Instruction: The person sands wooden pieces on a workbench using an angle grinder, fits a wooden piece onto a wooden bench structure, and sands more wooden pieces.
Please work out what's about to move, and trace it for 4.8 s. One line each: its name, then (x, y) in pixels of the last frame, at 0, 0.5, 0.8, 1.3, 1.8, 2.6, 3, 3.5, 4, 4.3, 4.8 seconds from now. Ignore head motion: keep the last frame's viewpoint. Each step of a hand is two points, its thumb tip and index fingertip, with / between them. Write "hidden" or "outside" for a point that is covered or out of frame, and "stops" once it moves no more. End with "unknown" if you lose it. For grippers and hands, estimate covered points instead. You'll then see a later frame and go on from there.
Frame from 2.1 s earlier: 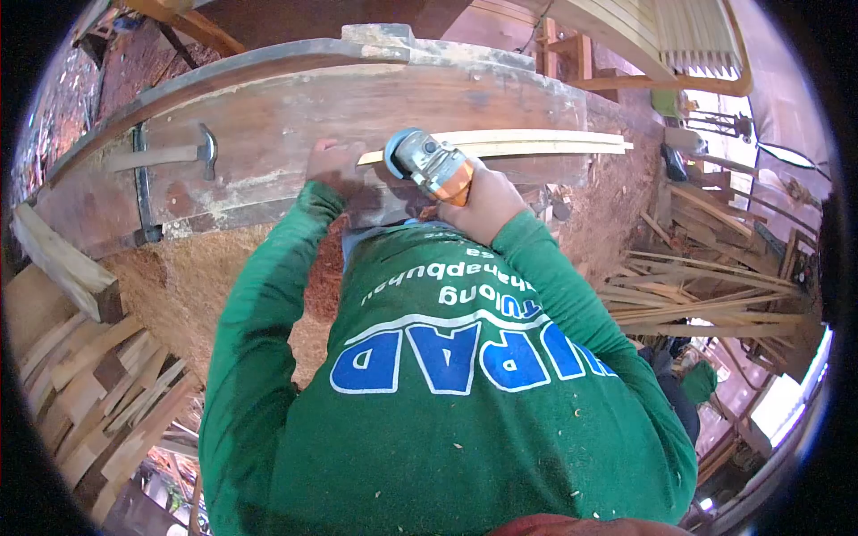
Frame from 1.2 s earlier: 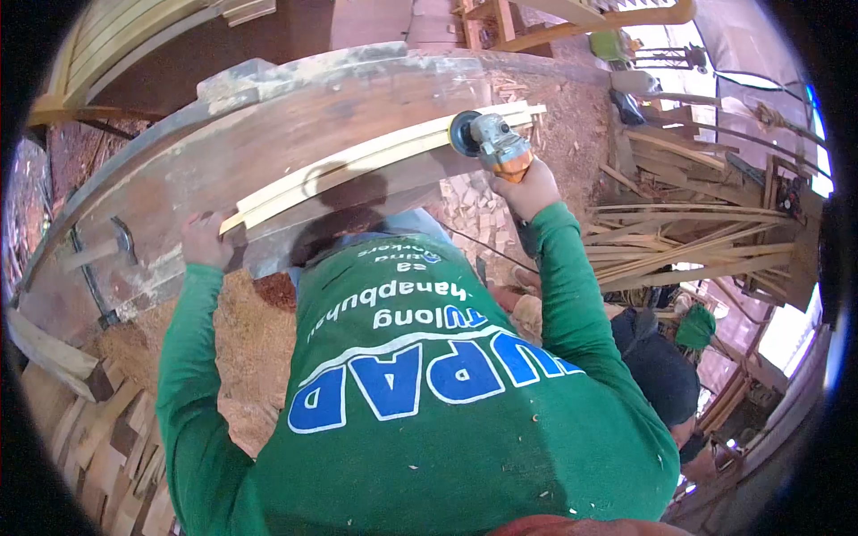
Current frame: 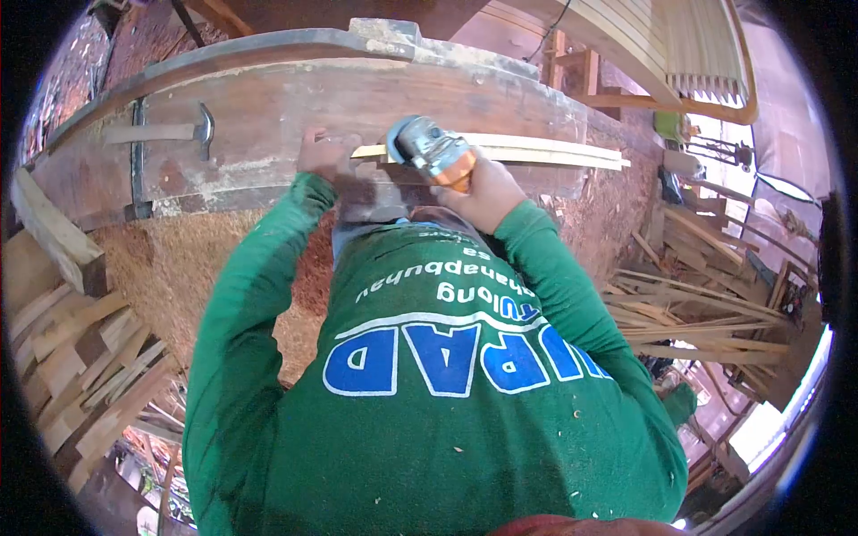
orange and gray angle grinder: (441, 155) (555, 161) (623, 171) (601, 176) (620, 257) (591, 272) (605, 201) (608, 186) (606, 180) (611, 181) (605, 188)
curved pale wooden plank with tenons: (493, 147) (492, 150) (491, 152) (486, 147) (490, 141) (527, 147) (520, 143) stops
left hand: (353, 159)/(357, 149) (355, 160)/(359, 142) (336, 166)/(344, 146) (340, 163)/(345, 149) (327, 141)/(337, 125) (542, 159)/(536, 126) (538, 124)/(522, 114) stops
right hand: (438, 192)/(454, 167) (550, 185)/(564, 175) (614, 189)/(618, 178) (600, 196)/(598, 191) (605, 261)/(606, 259) (579, 280)/(583, 272) (597, 214)/(597, 209) (602, 201)/(605, 197) (606, 199)/(607, 195) (611, 199)/(612, 196) (607, 208)/(610, 199)

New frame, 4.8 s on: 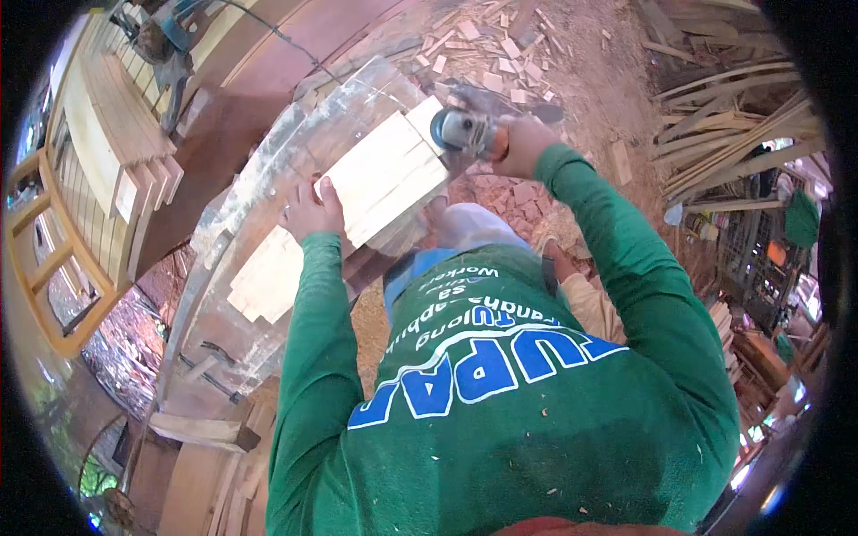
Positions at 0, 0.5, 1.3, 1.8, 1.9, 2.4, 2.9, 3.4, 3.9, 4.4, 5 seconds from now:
orange and gray angle grinder: (477, 137) (472, 139) (481, 142) (478, 133) (464, 133) (468, 132) (469, 128) (453, 122) (477, 146) (449, 115) (545, 215)
left hand: (326, 182)/(315, 181) (325, 182)/(316, 183) (326, 182)/(315, 185) (325, 182)/(315, 184) (326, 182)/(315, 183) (327, 183)/(315, 182) (327, 183)/(315, 180) (327, 183)/(315, 182) (327, 184)/(313, 182) (326, 183)/(314, 181) (354, 226)/(313, 190)
right hand: (498, 165)/(500, 138) (493, 162)/(495, 137) (489, 173)/(503, 150) (481, 162)/(494, 142) (472, 165)/(488, 148) (476, 168)/(488, 147) (480, 160)/(492, 145) (469, 154)/(481, 137) (488, 178)/(497, 162) (461, 150)/(471, 135) (531, 243)/(541, 227)

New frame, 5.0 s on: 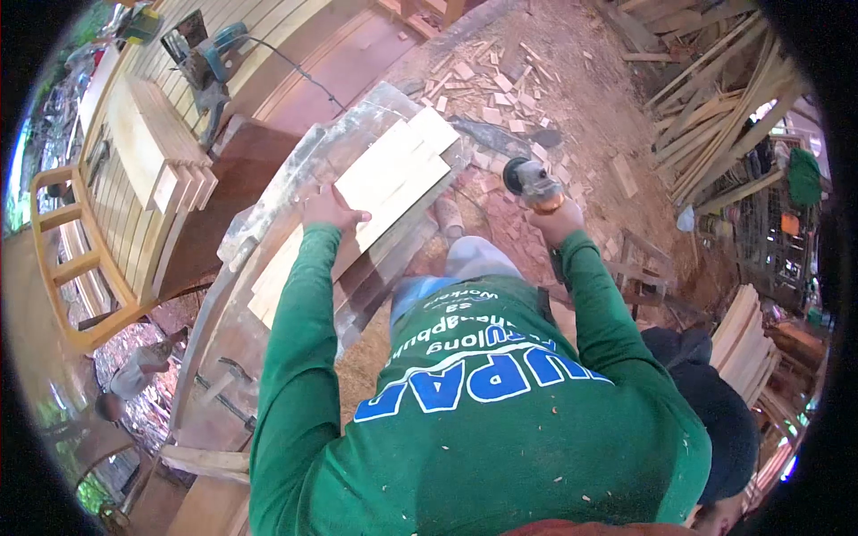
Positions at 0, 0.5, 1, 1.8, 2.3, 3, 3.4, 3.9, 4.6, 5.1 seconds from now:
orange and gray angle grinder: (539, 190) (555, 193) (553, 191) (517, 186) (502, 165) (509, 179) (488, 140) (509, 180) (499, 162) (478, 141)
curved pale wooden plank with tenons: (350, 212) (355, 230) (352, 210) (376, 225) stops
left hand: (367, 217)/(332, 189) (349, 252)/(337, 225) (339, 230)/(337, 203) (394, 255)/(352, 198) stops
right hand: (530, 217)/(538, 204) (543, 220)/(552, 211) (544, 222)/(554, 210) (515, 214)/(521, 199) (508, 189)/(515, 179) (515, 203)/(522, 186) (497, 170)/(509, 156) (516, 205)/(524, 189) (510, 193)/(517, 175) (491, 167)/(497, 154)

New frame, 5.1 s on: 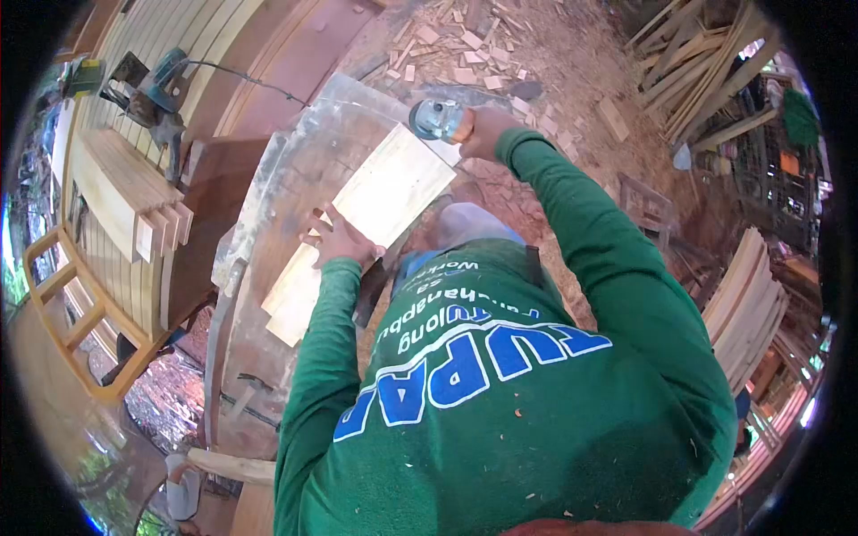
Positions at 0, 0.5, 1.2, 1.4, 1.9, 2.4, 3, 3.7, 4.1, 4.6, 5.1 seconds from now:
orange and gray angle grinder: (446, 122) (492, 149) (458, 119) (464, 131) (482, 149) (459, 118) (566, 182) (539, 172) (538, 172) (492, 136) (459, 117)
curved pale wooden plank with tenons: (354, 226) (356, 225) (355, 225) (355, 225) (356, 225) (355, 226) (337, 231) (311, 222) (318, 230) (343, 221) (344, 220)
right hand: (464, 148)/(469, 132) (499, 179)/(505, 157) (470, 147)/(477, 133) (476, 161)/(485, 146) (495, 177)/(502, 158) (479, 145)/(486, 131) (552, 209)/(560, 203) (531, 205)/(537, 194) (532, 203)/(541, 193) (495, 174)/(500, 156) (473, 145)/(483, 129)

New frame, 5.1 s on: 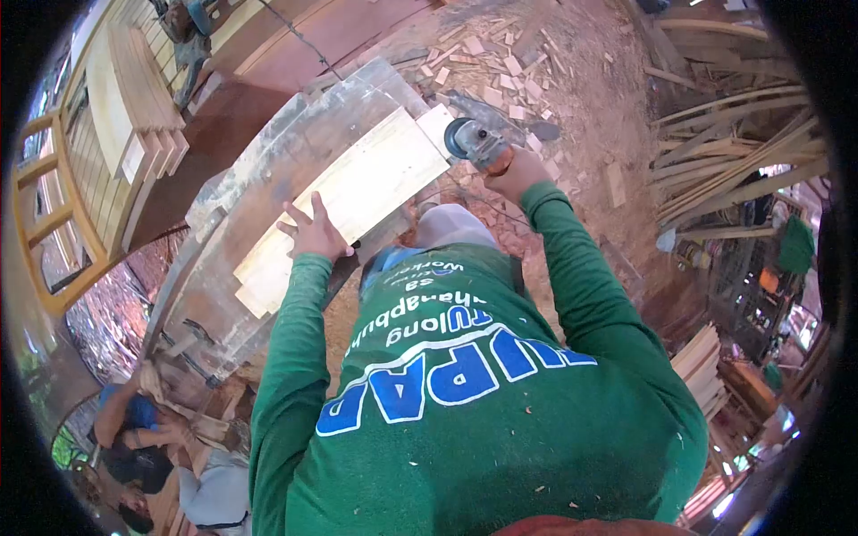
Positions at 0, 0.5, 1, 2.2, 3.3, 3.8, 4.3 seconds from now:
orange and gray angle grinder: (484, 147) (464, 112) (534, 191) (536, 201) (462, 104) (518, 187) (533, 256)
curved pale wooden plank with tenons: (338, 206) (334, 208) (328, 214) (339, 216) (337, 201) (339, 205) (347, 228)
left hand: (349, 254)/(314, 195) (350, 254)/(314, 194) (339, 249)/(312, 196) (346, 217)/(330, 186) (347, 227)/(314, 174) (340, 226)/(308, 179) (290, 295)/(263, 287)
right hand: (488, 179)/(501, 166) (474, 145)/(487, 129) (529, 222)/(530, 203) (527, 233)/(537, 222) (472, 135)/(483, 118) (507, 217)/(514, 204) (508, 278)/(526, 271)

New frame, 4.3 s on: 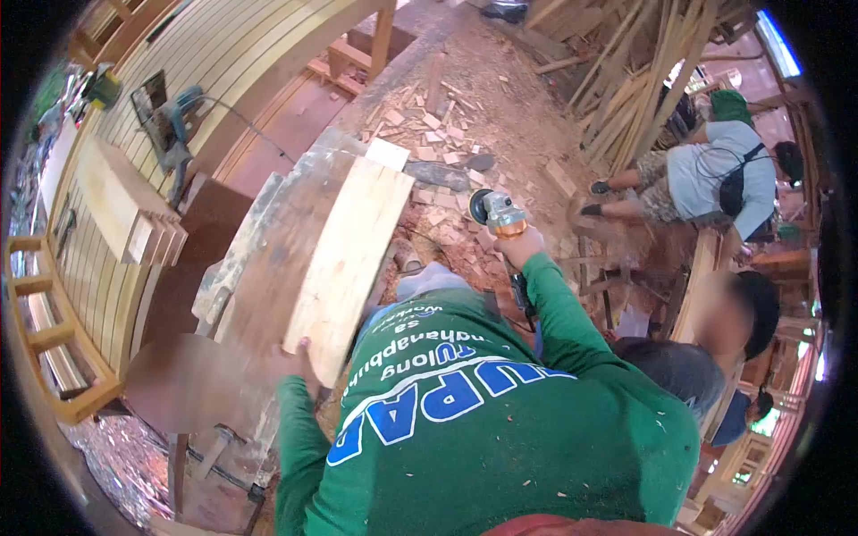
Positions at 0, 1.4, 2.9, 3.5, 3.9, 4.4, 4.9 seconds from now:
orange and gray angle grinder: (504, 217) (417, 158) (407, 183) (386, 172) (384, 170) (393, 176) (379, 172)
curved pale wooden plank with tenons: (345, 265) (309, 367) (313, 278) (310, 281) stops
left hand: (309, 341)/(282, 346) (390, 364)/(396, 367) (294, 313)/(243, 329) (296, 312)/(245, 336) stops
right hand: (495, 243)/(507, 235) (438, 182)/(432, 171) (415, 210)/(421, 199) (398, 195)/(400, 176) (398, 191)/(400, 175) (406, 195)/(408, 176) (395, 189)/(401, 173)

